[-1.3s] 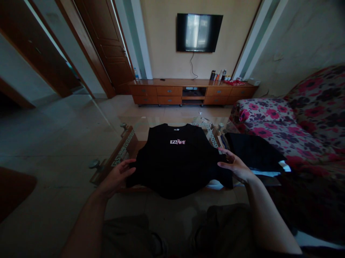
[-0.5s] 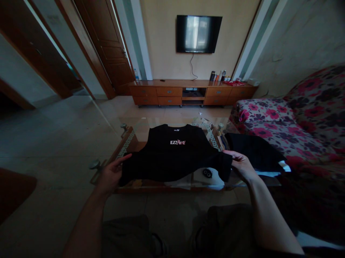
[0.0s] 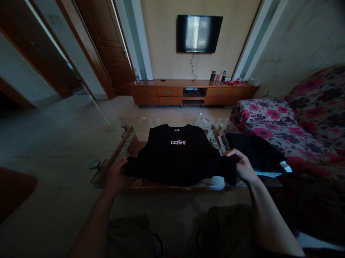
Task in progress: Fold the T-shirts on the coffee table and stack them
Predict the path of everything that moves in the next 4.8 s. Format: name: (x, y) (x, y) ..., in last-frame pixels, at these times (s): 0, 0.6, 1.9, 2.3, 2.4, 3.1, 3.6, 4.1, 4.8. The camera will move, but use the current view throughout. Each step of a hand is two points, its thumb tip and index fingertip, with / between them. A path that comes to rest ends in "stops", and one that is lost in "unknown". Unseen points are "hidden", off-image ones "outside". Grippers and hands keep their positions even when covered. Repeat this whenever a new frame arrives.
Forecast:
black sleeveless T-shirt with chest logo: (178, 156) (178, 158) (178, 176) (178, 174) (178, 175) (178, 162) (178, 159) (177, 157) (177, 156)
right hand: (227, 159)/(227, 157) (226, 170)/(226, 168) (264, 185)/(253, 189) (266, 193)/(258, 188) (266, 195)/(259, 192) (225, 156)/(224, 159) (218, 158)/(219, 153) (216, 157)/(216, 151) (217, 156)/(218, 147)

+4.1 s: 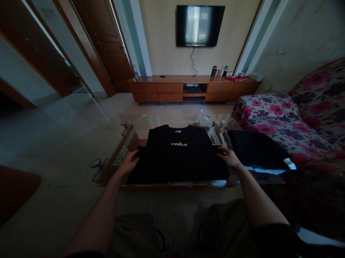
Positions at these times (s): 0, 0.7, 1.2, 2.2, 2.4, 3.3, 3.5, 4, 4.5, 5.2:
left hand: (139, 158)/(139, 150) (138, 161)/(141, 149) (141, 161)/(140, 150) (137, 168)/(132, 170) (136, 167)/(132, 171) (139, 173)/(128, 178) (138, 173)/(128, 178) (137, 170)/(132, 174) (138, 162)/(134, 163) (144, 156)/(141, 149)
right hand: (218, 155)/(218, 149) (219, 154)/(220, 145) (219, 156)/(221, 148) (223, 169)/(220, 164) (222, 168)/(226, 171) (225, 165)/(228, 170) (223, 165)/(227, 169) (223, 166)/(226, 169) (222, 158)/(227, 156) (223, 151)/(222, 146)

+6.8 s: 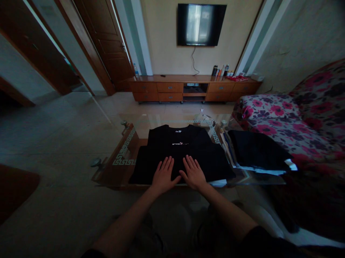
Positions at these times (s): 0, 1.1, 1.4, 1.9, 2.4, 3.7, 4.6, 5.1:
left hand: (179, 176)/(175, 159) (179, 160)/(178, 150) (167, 155)/(162, 146) (155, 152)/(150, 145) (148, 149)/(142, 144) (155, 131)/(155, 128) (144, 139)/(145, 136) (144, 160)/(141, 156)
right hand: (181, 171)/(184, 159) (178, 158)/(180, 150) (199, 151)/(206, 144) (213, 149)/(222, 146) (210, 146)/(219, 140) (201, 129)/(204, 126) (216, 139)/(214, 138) unknown

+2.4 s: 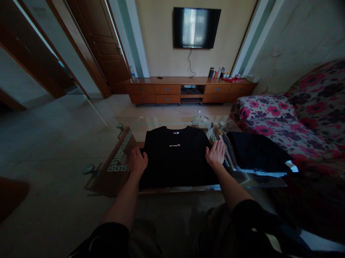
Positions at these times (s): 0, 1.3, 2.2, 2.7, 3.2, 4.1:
black sleeveless T-shirt with chest logo: (177, 158) (177, 157) (178, 159) (178, 167) stops
left hand: (145, 153)/(138, 148) (152, 134)/(151, 130) (140, 143)/(141, 139) (140, 165)/(137, 162) (139, 159)/(139, 159) (166, 164)/(166, 155)
right hand: (209, 148)/(218, 142) (199, 131)/(202, 127) (215, 141)/(213, 140) unknown

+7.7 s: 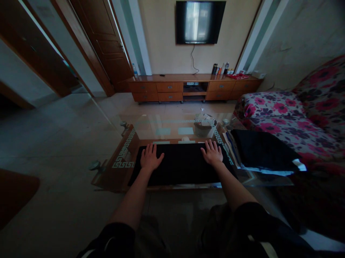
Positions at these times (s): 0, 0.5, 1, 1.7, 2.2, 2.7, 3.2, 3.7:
left hand: (163, 154)/(156, 144) (158, 153)/(150, 144) (180, 160)/(179, 150) (172, 156)/(172, 149) (173, 156)/(170, 148) (152, 154)/(147, 146) (146, 155)/(138, 153) (143, 157)/(141, 161)
right hand: (202, 149)/(206, 142) (204, 148)/(210, 142) (184, 156)/(188, 147) (179, 167)/(177, 156) (194, 154)/(195, 146) (206, 151)/(209, 143) stops

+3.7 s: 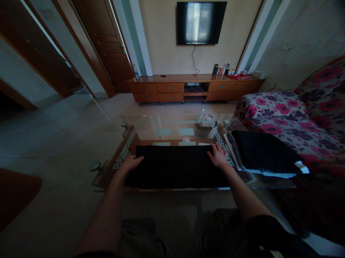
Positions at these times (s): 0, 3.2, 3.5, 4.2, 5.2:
black sleeveless T-shirt with chest logo: (178, 167) (184, 162) (183, 163) hidden (184, 164)
right hand: (209, 151)/(212, 144) (203, 156)/(202, 151) (203, 158)/(203, 153) unknown

